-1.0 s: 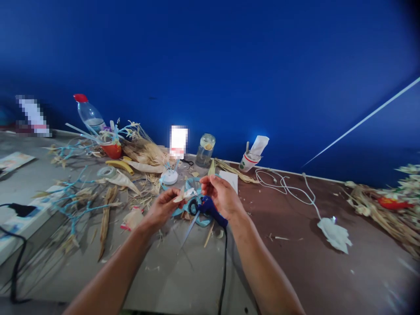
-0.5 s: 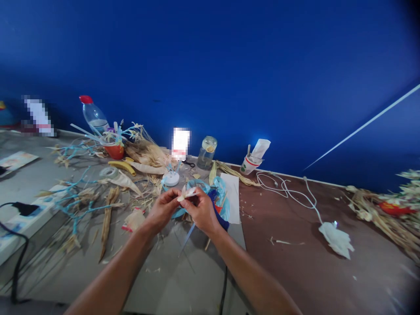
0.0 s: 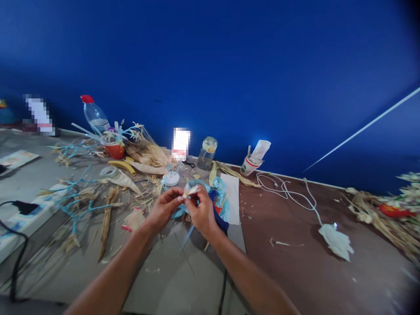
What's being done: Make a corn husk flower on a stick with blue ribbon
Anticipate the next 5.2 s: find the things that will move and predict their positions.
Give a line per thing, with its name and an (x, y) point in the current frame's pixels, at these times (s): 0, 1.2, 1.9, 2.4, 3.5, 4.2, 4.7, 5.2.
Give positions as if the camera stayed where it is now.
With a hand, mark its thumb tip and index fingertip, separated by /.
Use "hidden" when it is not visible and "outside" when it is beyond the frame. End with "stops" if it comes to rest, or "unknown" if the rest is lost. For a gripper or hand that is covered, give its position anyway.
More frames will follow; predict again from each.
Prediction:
corn husk flower: (186, 195) (187, 202) (185, 208) (181, 200) (173, 201) (169, 188) stops
black-handled scissors: (197, 209) (197, 209) (197, 209) (197, 209) (197, 209) (197, 209) (194, 211) (198, 192)
left hand: (183, 198)/(183, 193) (183, 205)/(185, 203) (179, 210)/(181, 209) (176, 203)/(176, 200) (170, 204)/(170, 199) (168, 193)/(166, 196) stops
right hand: (187, 198)/(187, 199) (195, 195)/(194, 200) (190, 195)/(196, 200) (198, 188)/(193, 188) (210, 180)/(214, 191) (199, 186)/(205, 196) (191, 197)/(194, 189) (202, 175)/(205, 167)

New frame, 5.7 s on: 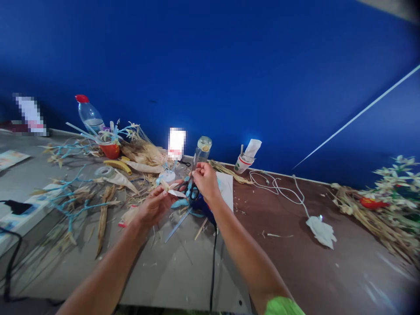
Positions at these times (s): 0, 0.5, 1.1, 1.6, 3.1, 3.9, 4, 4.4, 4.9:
black-handled scissors: (191, 183) (181, 178) (195, 176) (213, 191) (206, 199) (209, 201) stops
left hand: (170, 192)/(174, 186) (171, 188)/(171, 187) (172, 192)/(174, 188) (168, 191)/(165, 185) (168, 191)/(167, 187) stops
right hand: (194, 171)/(196, 165) (193, 176)/(193, 168) (192, 179)/(193, 169) (207, 196)/(199, 192) (207, 205)/(198, 206) (207, 207)/(198, 207) (207, 206)/(198, 207) (207, 208)/(199, 209) (207, 210)/(202, 210)

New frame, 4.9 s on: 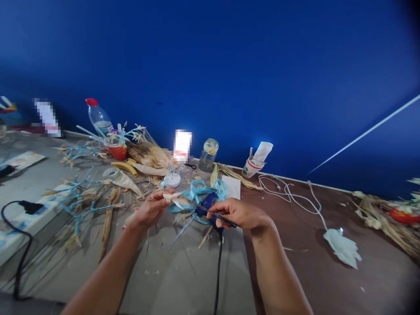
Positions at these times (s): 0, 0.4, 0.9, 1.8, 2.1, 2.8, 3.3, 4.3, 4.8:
corn husk flower: (172, 196) (173, 191) (176, 194) (175, 193) (176, 191) (174, 189) (174, 187) (178, 195) (180, 205)
black-handled scissors: (215, 215) (201, 202) (184, 216) (182, 217) hidden hidden hidden (188, 214) (188, 214)
left hand: (169, 201)/(170, 195) (171, 195)/(170, 190) (173, 198)/(173, 194) (173, 197)/(172, 195) (171, 195)/(171, 196) (173, 195)/(174, 192) (175, 195)/(177, 194) (178, 199)/(180, 197) (180, 205)/(182, 209)
right hand: (212, 220)/(206, 218) (199, 210)/(198, 202) (185, 218)/(187, 210) (184, 214)/(186, 210) (180, 208)/(181, 208) (175, 192)/(175, 192) (176, 194)/(175, 192) (185, 187)/(186, 192) (182, 189)/(188, 196)

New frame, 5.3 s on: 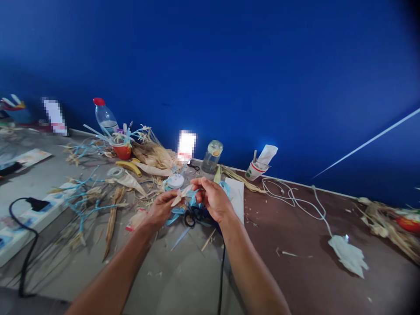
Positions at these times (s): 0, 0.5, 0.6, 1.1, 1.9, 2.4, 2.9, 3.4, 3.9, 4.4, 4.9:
corn husk flower: (181, 195) (181, 191) (182, 192) (183, 193) (181, 193) (181, 193) (178, 189) (169, 179) (157, 176) (159, 176) (161, 176)
left hand: (181, 198)/(183, 198) (180, 197)/(183, 195) (181, 197)/(183, 194) (182, 197)/(184, 195) (182, 197)/(184, 194) (184, 198)/(184, 194) (182, 196)/(180, 191) (174, 189)/(173, 184) (164, 184)/(162, 183) (165, 184)/(163, 184) (167, 185)/(166, 184)
right hand: (200, 178)/(193, 184) (187, 192)/(185, 188) (187, 192)/(185, 192) (189, 188)/(190, 193) (185, 190)/(189, 192) (195, 185)/(195, 186) (198, 180)/(196, 189) (196, 180)/(194, 179) (182, 189)/(179, 190) (176, 199)/(175, 196) (190, 188)/(187, 190)

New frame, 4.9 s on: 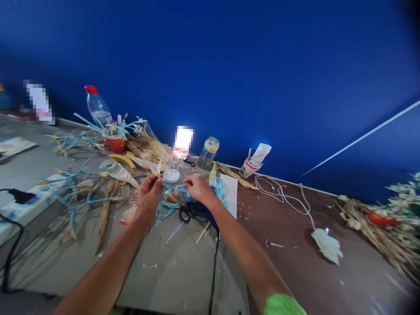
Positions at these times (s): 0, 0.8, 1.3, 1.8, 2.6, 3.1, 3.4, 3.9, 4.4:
corn husk flower: (157, 171) (153, 169) (156, 170) (156, 171) (163, 173) (174, 180) (174, 179) (176, 179) (179, 182)
small corn husk strip: hidden hidden hidden hidden (183, 184) (183, 183) (182, 182) (185, 181) (192, 179)
left hand: (163, 179)/(163, 179) (154, 176)/(156, 178) (157, 177)/(160, 178) (160, 178)/(159, 180) (164, 180)/(165, 181) (175, 187)/(175, 187) (176, 188)/(177, 189) stops

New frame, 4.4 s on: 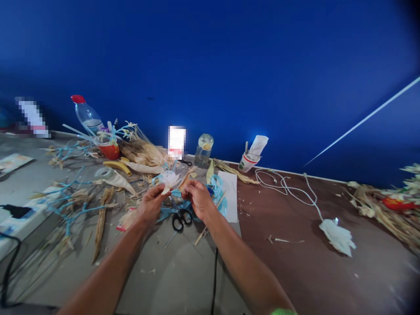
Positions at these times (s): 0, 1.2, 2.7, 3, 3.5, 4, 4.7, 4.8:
black-handled scissors: (180, 218) (180, 218) (172, 226) (174, 222) (192, 207) (202, 205) (239, 210) (233, 197)
right hand: (183, 185)/(187, 186) (180, 187)/(184, 187) (174, 224)/(176, 221) (177, 227)/(178, 223) (190, 212)/(189, 204) (197, 212)/(194, 204) (230, 212)/(220, 202) (224, 203)/(216, 189)

